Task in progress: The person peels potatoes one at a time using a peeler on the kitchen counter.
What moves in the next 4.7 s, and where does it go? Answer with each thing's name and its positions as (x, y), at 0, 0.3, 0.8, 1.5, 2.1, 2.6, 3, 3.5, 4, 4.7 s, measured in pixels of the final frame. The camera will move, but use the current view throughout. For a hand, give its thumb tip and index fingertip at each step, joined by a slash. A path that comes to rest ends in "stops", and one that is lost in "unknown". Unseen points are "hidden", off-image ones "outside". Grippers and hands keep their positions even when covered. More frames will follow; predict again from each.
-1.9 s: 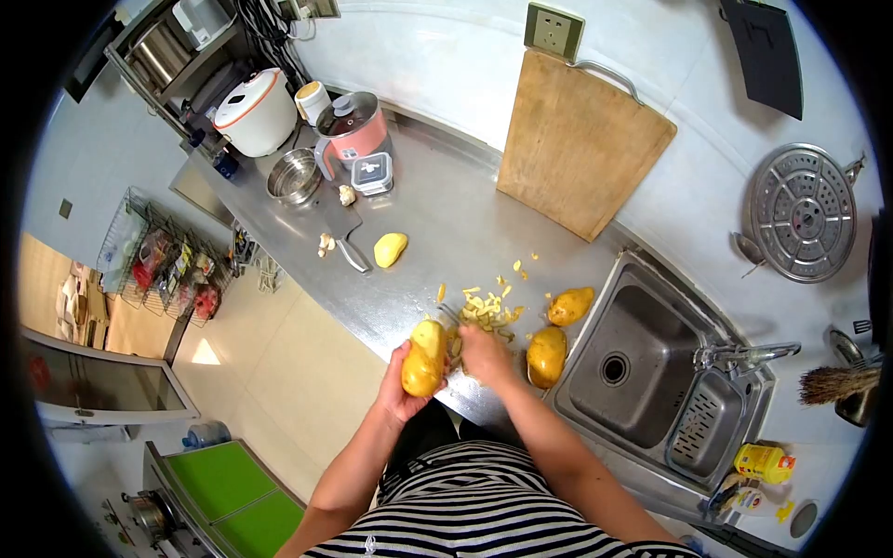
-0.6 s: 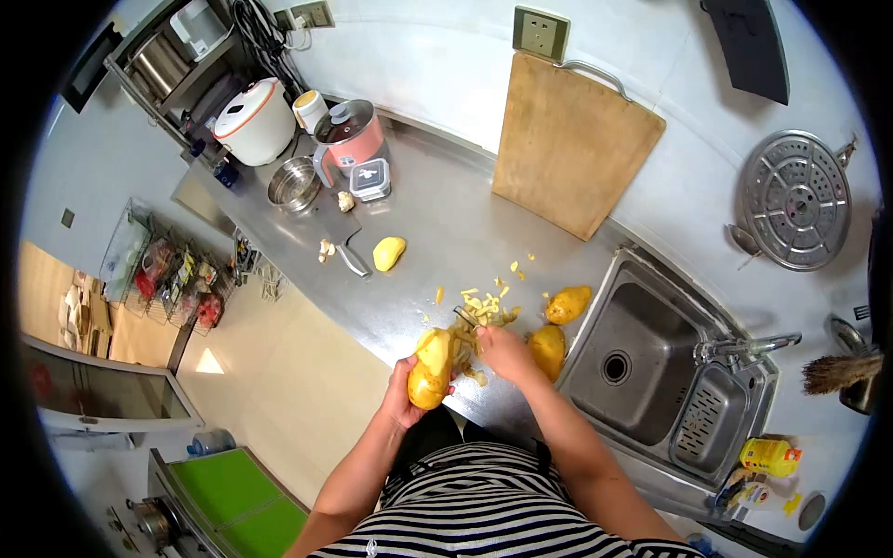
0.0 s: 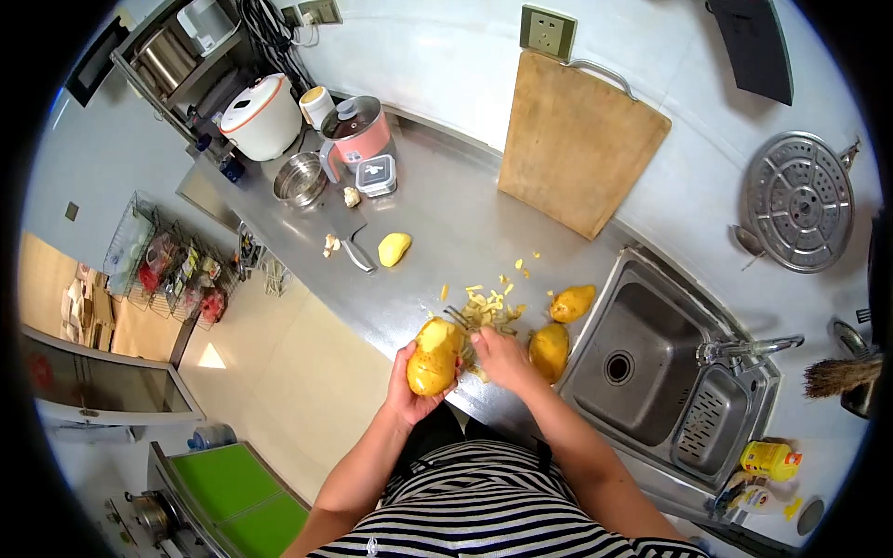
metal vegetable peeler: (460, 322) (471, 318) (461, 336) (484, 305) (477, 310) (473, 311) (451, 342) (473, 311) (454, 338) (457, 318)
right hand: (474, 338)/(483, 342) (478, 329)/(485, 336) (472, 344)/(483, 348) (490, 319)/(494, 327) (482, 318)/(488, 330) (476, 322)/(482, 332) (464, 355)/(474, 360) (480, 321)/(483, 332) (466, 346)/(476, 350) (469, 331)/(477, 336)

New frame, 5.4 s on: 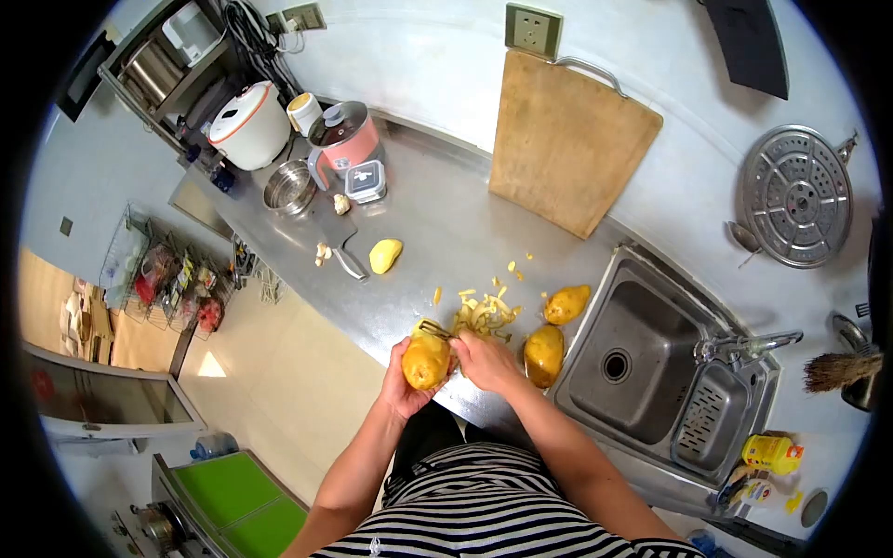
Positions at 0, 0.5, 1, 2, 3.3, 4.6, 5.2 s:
large potato: (426, 356) (426, 361) (421, 357) (433, 371) (447, 376) (429, 350) (434, 354)
metal vegetable peeler: (441, 332) (462, 317) (438, 335) (469, 313) (468, 323) (446, 331) (469, 324)
left hand: (404, 336)/(440, 342) (402, 346)/(444, 348) (400, 340)/(438, 342) (412, 353)/(454, 357) (453, 384)/(450, 357) (434, 372)/(414, 330) (438, 374)/(421, 334)
right hand: (453, 344)/(464, 349) (473, 325)/(477, 335) (454, 345)/(464, 350) (478, 324)/(486, 334) (477, 333)/(485, 340) (463, 344)/(473, 349) (479, 336)/(488, 341)

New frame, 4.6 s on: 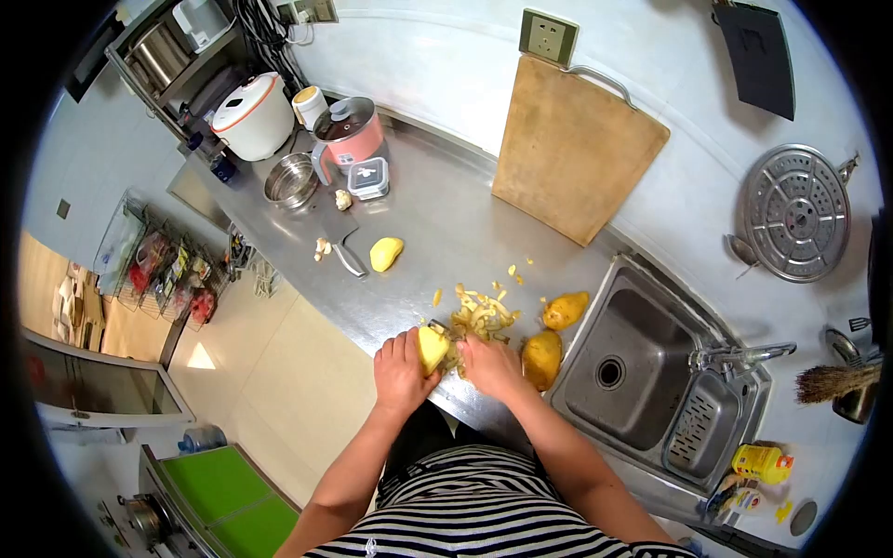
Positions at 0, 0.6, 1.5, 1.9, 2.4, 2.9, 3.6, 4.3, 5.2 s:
large potato: (428, 350) (434, 354) (459, 354) (446, 359) (438, 361) (431, 359) (432, 357) (427, 361) (421, 356)
metal vegetable peeler: (446, 332) (468, 325) (490, 319) (474, 326) (445, 353) (450, 341) (444, 342) (463, 310) (449, 338)
left hand: (433, 372)/(414, 330) (437, 374)/(422, 334) (436, 342)/(447, 325) (459, 374)/(438, 329) (453, 375)/(425, 335) (442, 372)/(422, 338) (443, 367)/(421, 335) (433, 369)/(418, 336) (420, 357)/(427, 341)
right hand: (463, 345)/(473, 350) (478, 338)/(486, 343) (471, 333)/(469, 331) (470, 337)/(473, 324) (461, 361)/(474, 360) (466, 350)/(475, 356) (462, 349)/(473, 354) (471, 324)/(481, 328) (461, 350)/(469, 357)

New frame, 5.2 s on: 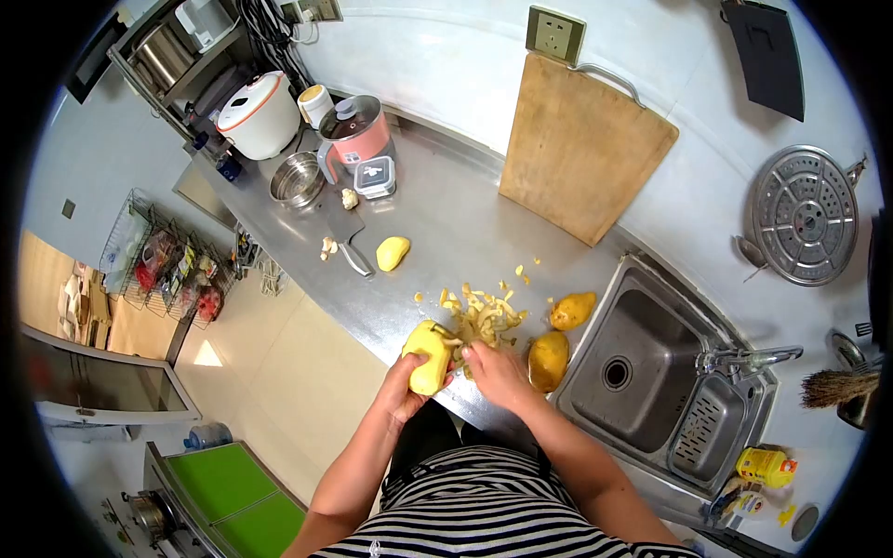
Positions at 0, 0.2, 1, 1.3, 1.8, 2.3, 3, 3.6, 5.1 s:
metal vegetable peeler: (455, 339) (472, 325) (462, 316) (448, 343) (451, 342) (463, 311) (450, 357) (466, 326) (466, 322)
left hand: (426, 358)/(433, 342) (429, 364)/(440, 348) (421, 356)/(433, 348) (417, 347)/(439, 347) (414, 344)/(442, 347) (417, 341)/(452, 347) (447, 369)/(442, 340) (441, 375)/(429, 339) (449, 386)/(431, 341)
right hand: (467, 352)/(475, 358) (481, 337)/(488, 346) (471, 329)/(477, 336) (462, 355)/(473, 361) (462, 352)/(470, 353) (467, 325)/(465, 348) (466, 370)/(479, 368) (480, 340)/(487, 348) (481, 332)/(490, 338)

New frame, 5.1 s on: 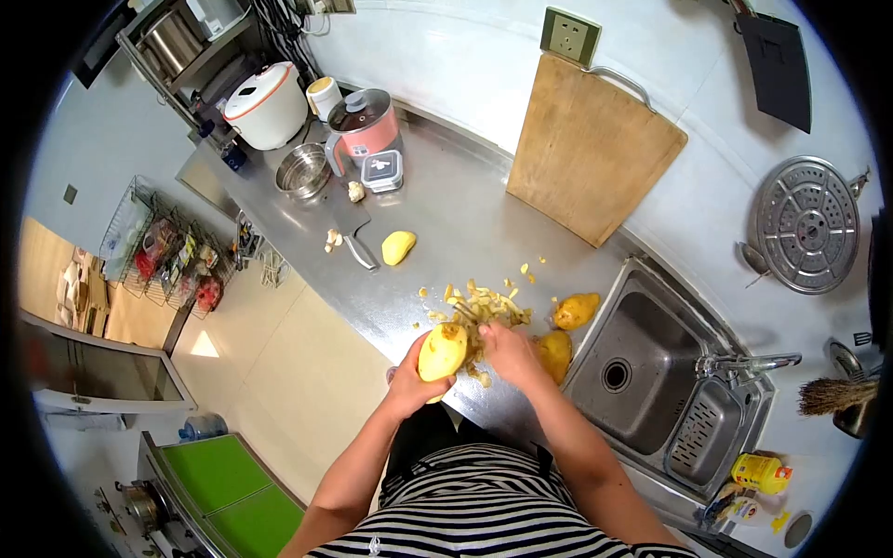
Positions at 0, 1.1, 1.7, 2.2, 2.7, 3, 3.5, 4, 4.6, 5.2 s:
metal vegetable peeler: (472, 318) (449, 333) (450, 329) (465, 322) (457, 335) (470, 317) (452, 324) (447, 341) (454, 331) (471, 311)
left hand: (453, 382)/(436, 336) (444, 374)/(421, 329) (448, 374)/(424, 331) (446, 370)/(434, 340) (439, 360)/(435, 331) (439, 354)/(438, 331) (432, 345)/(443, 337) (427, 345)/(443, 338) (427, 342)/(450, 340) (431, 357)/(456, 348)
right hand: (486, 329)/(495, 335) (468, 347)/(478, 350) (468, 343)/(479, 346) (472, 334)/(480, 335) (470, 350)/(479, 355) (473, 327)/(480, 335) (451, 350)/(468, 350) (462, 353)/(475, 354) (470, 342)/(479, 347) (477, 324)/(481, 330)

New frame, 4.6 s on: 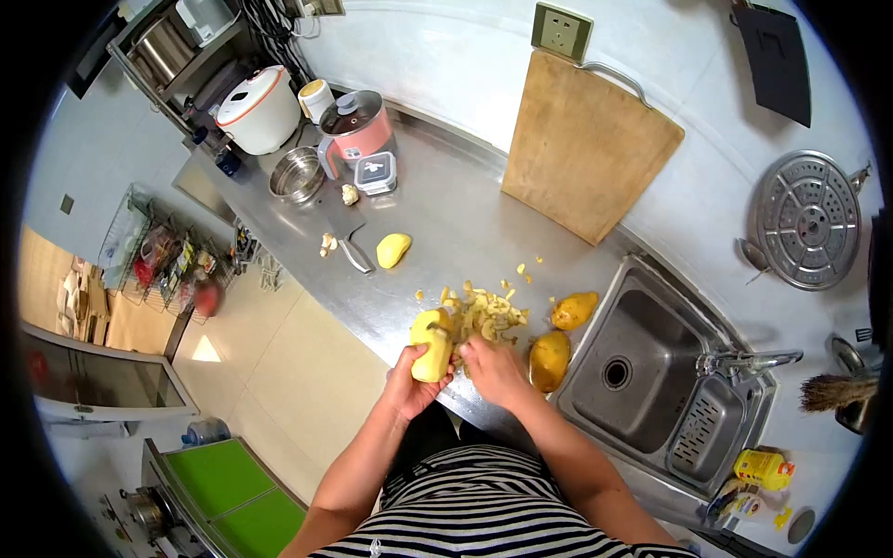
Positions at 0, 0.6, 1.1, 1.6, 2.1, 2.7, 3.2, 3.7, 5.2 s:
large potato: (431, 346) (438, 353) (438, 355) (437, 361) (421, 357) (427, 355) (425, 351) (421, 355) (429, 364)
metal vegetable peeler: (449, 335) (467, 313) (459, 321) (467, 318) (437, 325) (458, 334) (440, 329) (436, 330) (458, 340)
left hand: (423, 346)/(446, 343) (427, 361)/(452, 351) (441, 355)/(444, 336) (443, 363)/(438, 341) (413, 348)/(427, 341) (420, 355)/(434, 343) (421, 351)/(428, 340) (415, 352)/(427, 343) (423, 362)/(442, 352)
right hand: (466, 345)/(475, 350) (474, 326)/(478, 332) (472, 337)/(482, 342) (482, 330)/(489, 338) (453, 336)/(461, 343) (471, 344)/(480, 351) (454, 340)/(465, 346) (450, 341)/(458, 349) (474, 353)/(481, 355)

